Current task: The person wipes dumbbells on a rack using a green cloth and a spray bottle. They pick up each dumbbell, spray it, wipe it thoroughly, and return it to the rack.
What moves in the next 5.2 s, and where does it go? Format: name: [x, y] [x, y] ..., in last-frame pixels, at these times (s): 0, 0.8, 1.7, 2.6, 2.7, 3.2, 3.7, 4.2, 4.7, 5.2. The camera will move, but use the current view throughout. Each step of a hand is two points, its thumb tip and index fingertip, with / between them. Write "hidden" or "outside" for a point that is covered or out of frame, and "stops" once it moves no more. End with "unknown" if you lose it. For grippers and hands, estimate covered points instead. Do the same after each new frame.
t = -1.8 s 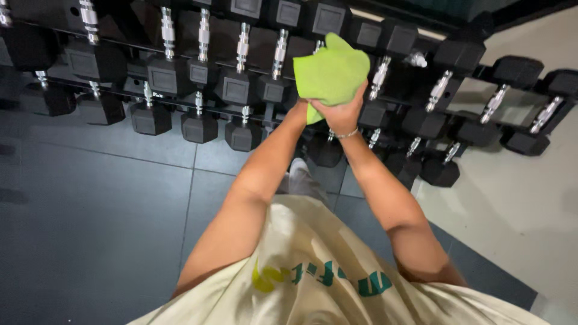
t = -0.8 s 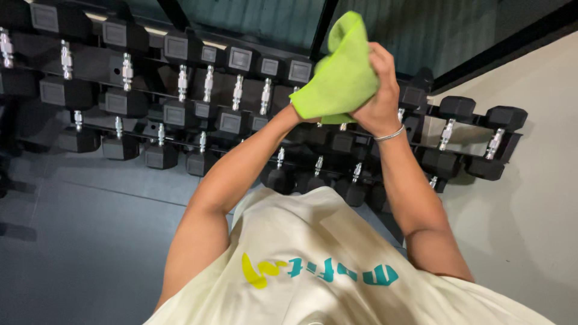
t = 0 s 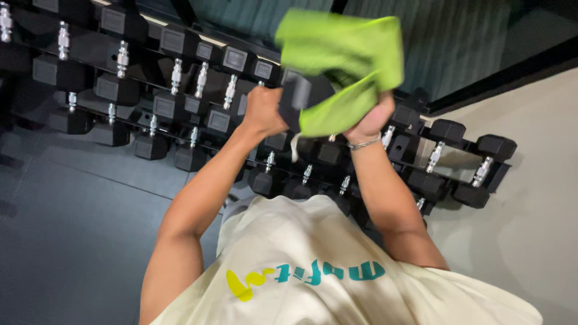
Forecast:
green cloth: [348, 63] [138, 133] [88, 130] [57, 21] outside outside outside outside [79, 7] [141, 16]
black hex dumbbell: [284, 104] [173, 130] [103, 119] [110, 50] [97, 36] [33, 6] [68, 11] [101, 24] [113, 4] [170, 32]
left hand: [301, 108]/[287, 101] [160, 85]/[163, 101] [90, 107]/[105, 106] [129, 45]/[129, 28] [109, 23]/[111, 8] [59, 18]/[56, 1] [73, 11]/[77, 3] [111, 38]/[116, 32] [122, 10]/[143, 7] [116, 46]/[133, 32]
right hand: [390, 76]/[367, 55] [194, 182]/[148, 128] [100, 129]/[100, 109] [55, 24]/outside [31, 8]/outside outside outside [55, 3]/outside [75, 23]/outside [161, 13]/[165, 7]

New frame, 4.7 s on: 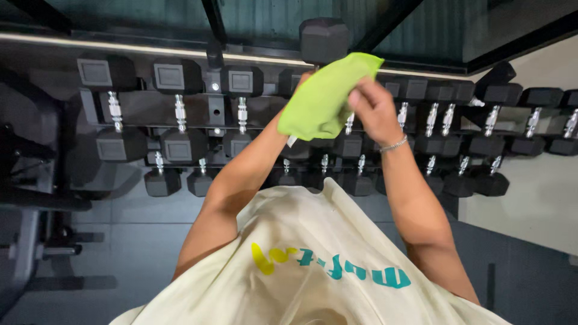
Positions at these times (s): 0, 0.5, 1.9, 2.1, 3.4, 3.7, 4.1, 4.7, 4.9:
green cloth: [325, 97] [334, 81] [263, 125] [261, 123] [362, 219] [316, 205] [256, 210] [299, 222] [330, 243]
black hex dumbbell: [321, 79] [361, 88] [277, 118] [278, 116] hidden hidden hidden hidden hidden
left hand: [340, 85]/[353, 75] [323, 118]/[325, 98] [256, 158]/[255, 156] [248, 163]/[249, 160] [343, 206]/[345, 213] [302, 203]/[304, 205] [239, 200]/[242, 204] [297, 215]/[300, 219] [331, 236]/[334, 238]
right hand: [331, 115]/[339, 75] [353, 73]/[349, 65] [267, 110]/[270, 115] [264, 107]/[268, 112] [377, 214]/[364, 212] [330, 204]/[327, 205] [274, 209]/[278, 210] [306, 224]/[306, 219] [337, 250]/[338, 245]

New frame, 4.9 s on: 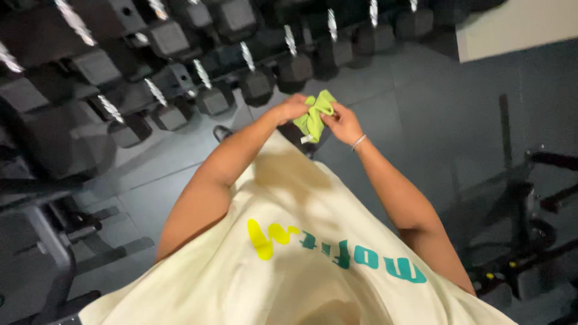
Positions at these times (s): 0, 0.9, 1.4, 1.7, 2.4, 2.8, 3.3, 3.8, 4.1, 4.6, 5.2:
green cloth: [315, 115] [416, 88] [410, 69] [365, 135] [405, 161] [418, 177] [432, 180] [410, 200] [409, 218] [390, 233] [377, 276]
left hand: [315, 108]/[319, 110] [417, 89]/[411, 80] [417, 72]/[406, 66] [355, 142]/[353, 138] [390, 166]/[389, 157] [416, 170]/[417, 164] [420, 178]/[418, 171] [385, 214]/[381, 208] [388, 236]/[380, 227] [362, 261]/[356, 253] [355, 318]/[348, 311]
right hand: [322, 115]/[323, 110] [420, 111]/[427, 84] [418, 81]/[421, 56] [382, 119]/[374, 117] [421, 167]/[417, 162] [439, 160]/[439, 141] [443, 181]/[439, 170] [438, 181]/[432, 174] [432, 195]/[426, 185] [406, 207]/[396, 201] [386, 248]/[376, 244]

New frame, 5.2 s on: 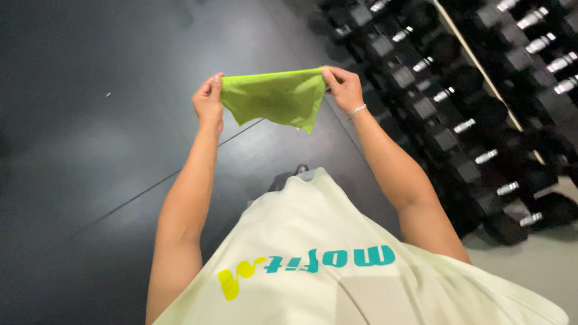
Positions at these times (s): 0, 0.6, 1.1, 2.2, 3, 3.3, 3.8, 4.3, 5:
green cloth: [274, 97] [337, 63] [354, 64] [332, 68] [317, 48] [329, 50] [322, 56] [335, 69] [339, 15]
left hand: [217, 79]/[221, 77] [289, 36]/[288, 41] [312, 32]/[313, 35] [328, 25]/[324, 33] [296, 33]/[291, 35] [306, 29]/[294, 21] [317, 23]/[312, 24] [329, 45]/[330, 50] [344, 0]/[344, 2]
right hand: [324, 72]/[320, 71] [392, 55]/[387, 53] [409, 61]/[405, 60] [374, 86]/[371, 86] [362, 55]/[359, 57] [367, 60]/[363, 62] [368, 70]/[364, 71] [368, 82]/[368, 84] [378, 11]/[370, 16]

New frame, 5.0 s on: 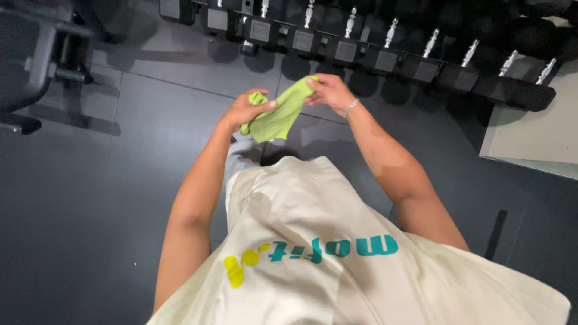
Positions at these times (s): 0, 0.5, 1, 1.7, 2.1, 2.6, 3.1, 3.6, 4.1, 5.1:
green cloth: [278, 113] [170, 48] [148, 18] [179, 29] [176, 30] [176, 36] [178, 39] [200, 63] [235, 60] [231, 59]
left hand: [275, 103]/[269, 93] [170, 37]/[178, 39] outside/[145, 3] [169, 14]/[182, 23] [166, 10]/[184, 29] [166, 14]/[182, 39] [166, 15]/[186, 37] [195, 45]/[207, 54] [214, 50]/[223, 54] [218, 46]/[226, 53]
right hand: [309, 80]/[303, 84] [172, 17]/[173, 24] outside/[183, 1] outside outside outside/[200, 0] outside outside [226, 5]/[226, 4] outside

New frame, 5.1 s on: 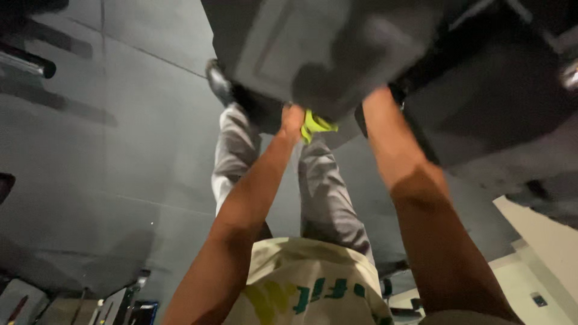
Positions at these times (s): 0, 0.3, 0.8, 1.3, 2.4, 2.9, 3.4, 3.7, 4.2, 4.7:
green cloth: [315, 125] [319, 130] [351, 132] [354, 153] [455, 191] [523, 207] [516, 197] [496, 199] [507, 221] [525, 235]
small clear spray bottle: hidden hidden hidden hidden hidden hidden outside outside [540, 215] [538, 242]
left hand: [301, 94]/[306, 93] [308, 101]/[317, 121] [354, 107]/[350, 119] [346, 126]/[353, 131] [479, 189]/[464, 181] [531, 203]/[512, 199] [532, 192]/[509, 192] [512, 191]/[491, 198] [520, 215]/[497, 212] [522, 244]/[525, 240]
right hand: [364, 57]/[365, 53] [388, 74]/[387, 71] [440, 97]/[449, 91] [396, 155]/[398, 148] [453, 197]/[445, 188] unknown

